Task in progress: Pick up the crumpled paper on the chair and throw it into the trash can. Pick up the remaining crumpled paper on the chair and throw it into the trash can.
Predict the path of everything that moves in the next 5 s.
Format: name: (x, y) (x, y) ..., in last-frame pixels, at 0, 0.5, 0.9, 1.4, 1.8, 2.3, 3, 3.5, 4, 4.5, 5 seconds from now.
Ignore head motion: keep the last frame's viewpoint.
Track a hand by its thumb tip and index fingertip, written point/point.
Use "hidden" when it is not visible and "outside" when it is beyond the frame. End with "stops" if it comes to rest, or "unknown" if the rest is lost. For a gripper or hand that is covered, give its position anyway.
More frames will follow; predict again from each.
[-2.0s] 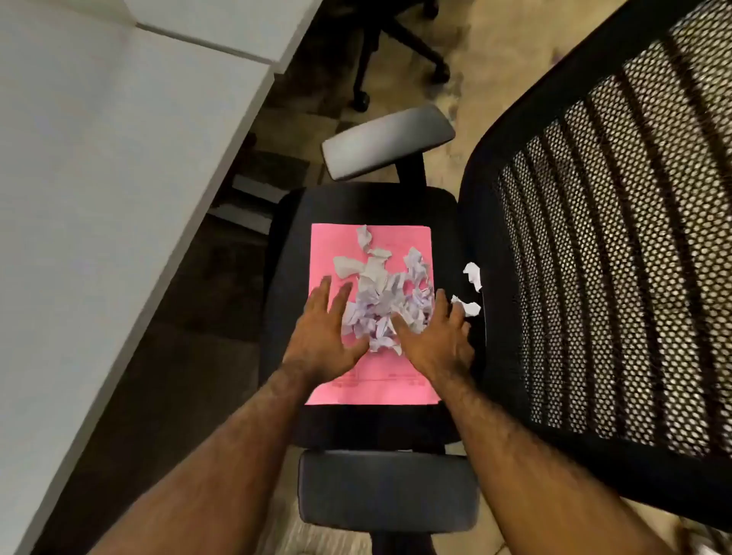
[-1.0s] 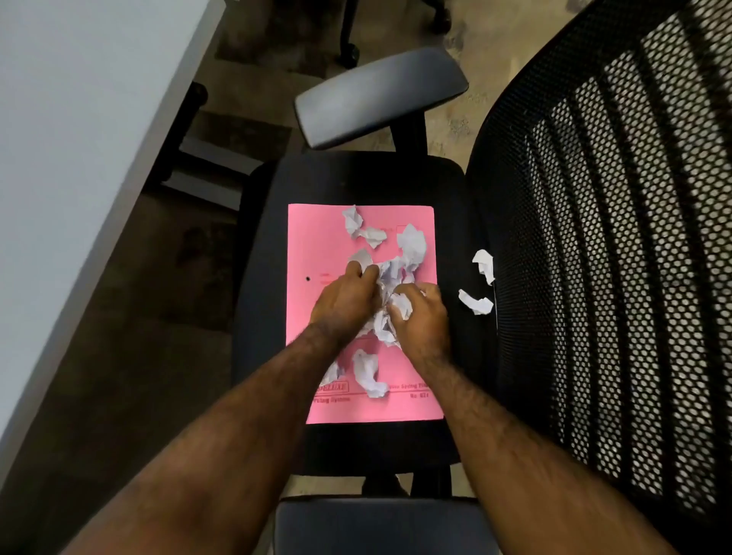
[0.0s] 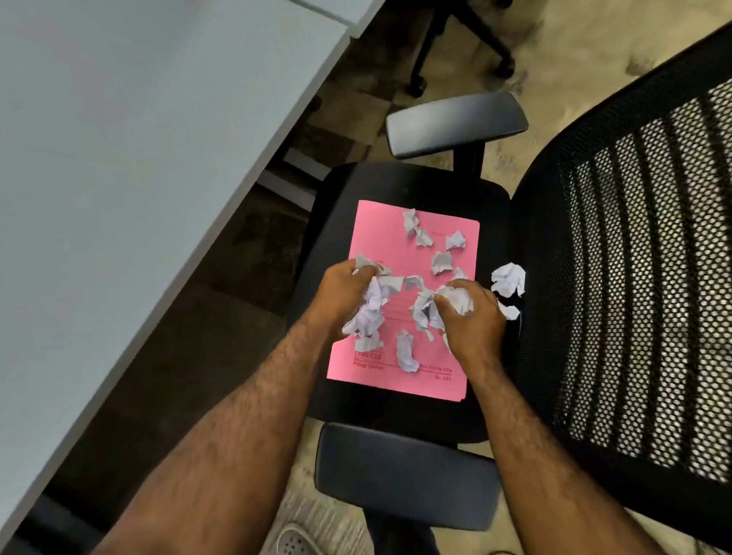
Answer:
crumpled white paper: (369, 304) (357, 303) (239, 375) outside outside outside outside hidden hidden hidden hidden
crumpled white paper: (439, 307) (431, 306) (316, 337) (148, 513) outside outside outside hidden hidden hidden hidden
left hand: (373, 269)/(386, 275) (350, 273)/(370, 279) (229, 340)/(232, 344) outside outside outside outside outside outside outside (200, 505)/(184, 441)
right hand: (439, 299)/(448, 285) (432, 293)/(443, 279) (312, 320)/(320, 308) (138, 507)/(141, 488) outside outside outside outside outside outside (230, 462)/(258, 398)

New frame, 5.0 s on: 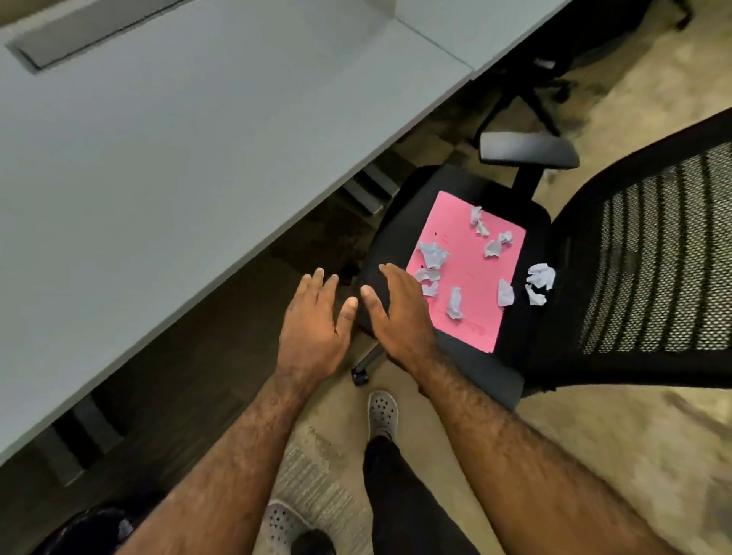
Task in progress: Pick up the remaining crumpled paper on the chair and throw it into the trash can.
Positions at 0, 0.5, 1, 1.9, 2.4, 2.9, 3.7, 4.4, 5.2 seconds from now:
crumpled white paper: (431, 266) (431, 266) (432, 256) (431, 257) (465, 231) (460, 306) (447, 286) (284, 332) outside
crumpled white paper: (539, 279) (539, 279) (541, 273) (532, 276) (535, 268) (536, 284) (503, 310) (342, 315) outside
left hand: (351, 299)/(332, 273) (452, 279)/(434, 249) (455, 294)/(450, 247) (455, 269)/(444, 268) (482, 227)/(472, 224) (471, 305)/(480, 285) (445, 279)/(441, 283) (279, 328)/(279, 333) outside
right hand: (366, 287)/(380, 266) (467, 265)/(478, 258) (520, 266)/(548, 261) (528, 269)/(537, 267) (523, 254)/(534, 244) (536, 280)/(550, 277) (509, 303)/(510, 306) (315, 302)/(313, 309) outside

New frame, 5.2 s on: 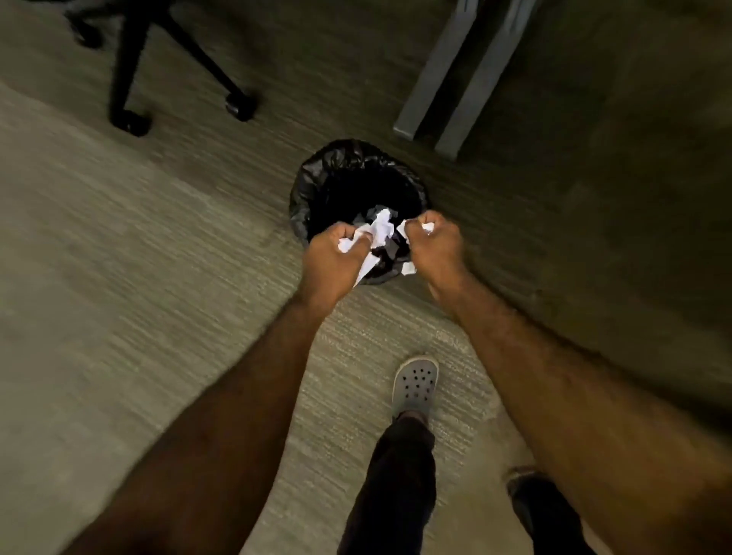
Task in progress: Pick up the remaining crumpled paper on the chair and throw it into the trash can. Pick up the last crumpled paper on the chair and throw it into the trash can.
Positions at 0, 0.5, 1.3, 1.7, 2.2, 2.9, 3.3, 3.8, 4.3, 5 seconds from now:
crumpled white paper: (366, 241) (358, 219) hidden hidden hidden hidden hidden hidden hidden hidden
crumpled white paper: (412, 238) (390, 205) hidden hidden hidden hidden hidden hidden hidden hidden
left hand: (366, 232)/(361, 245) (359, 212)/(342, 208) (463, 285)/(436, 234) outside unknown
right hand: (409, 226)/(407, 232) (375, 201)/(380, 199) (488, 301)/(497, 252) outside unknown

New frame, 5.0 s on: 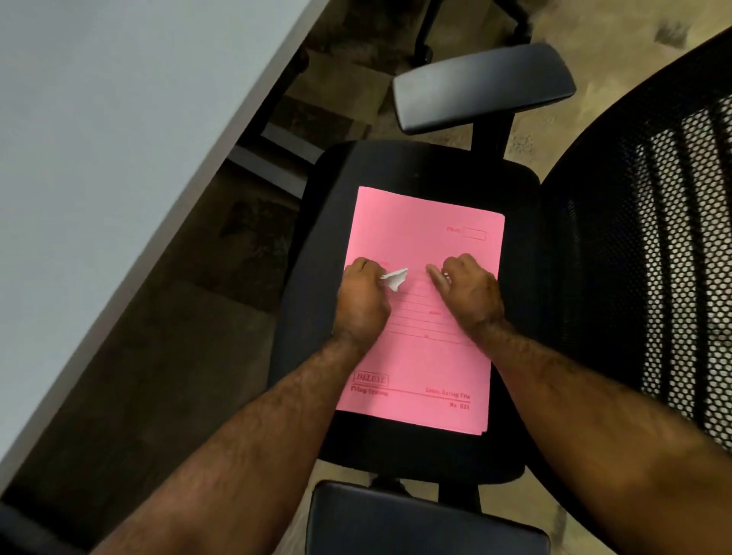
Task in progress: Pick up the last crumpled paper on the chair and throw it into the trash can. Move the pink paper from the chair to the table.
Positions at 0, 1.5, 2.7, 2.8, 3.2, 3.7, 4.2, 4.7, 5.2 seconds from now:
crumpled white paper: (393, 279) outside hidden hidden hidden hidden hidden hidden hidden
crumpled white paper: (446, 276) outside hidden hidden hidden hidden hidden hidden hidden
left hand: (378, 280)/(383, 279) outside outside outside outside outside (253, 525)/(220, 448) (348, 371)/(327, 344) (349, 371)/(333, 333)
right hand: (433, 268)/(446, 277) outside outside outside outside outside (329, 490)/(370, 417) (453, 374)/(493, 357) (453, 379)/(479, 374)

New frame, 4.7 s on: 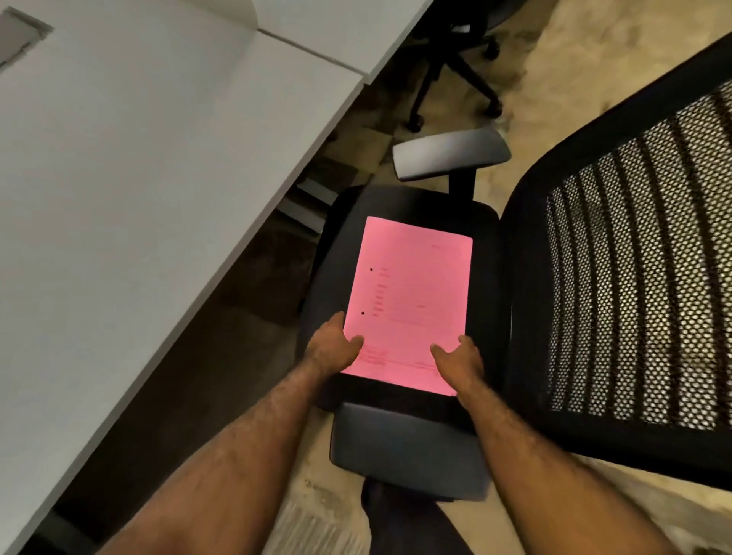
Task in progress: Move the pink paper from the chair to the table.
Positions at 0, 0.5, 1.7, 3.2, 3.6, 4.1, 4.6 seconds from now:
pink paper folder: (409, 303) (409, 304) (143, 261) outside outside outside outside
left hand: (359, 337)/(343, 322) (359, 342)/(347, 317) outside outside outside outside outside
right hand: (433, 345)/(463, 337) (435, 354)/(455, 353) (225, 306)/(210, 251) outside outside outside outside

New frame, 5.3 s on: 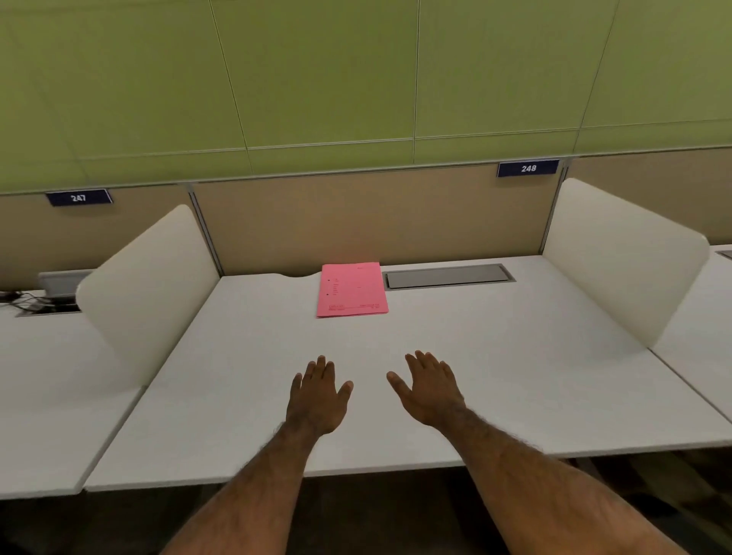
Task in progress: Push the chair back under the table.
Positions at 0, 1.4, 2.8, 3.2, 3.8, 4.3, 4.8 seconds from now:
black mesh office chair: outside outside outside outside outside outside (415, 550)
left hand: (348, 380)/(328, 359) outside unknown
right hand: (393, 373)/(410, 354) outside unknown

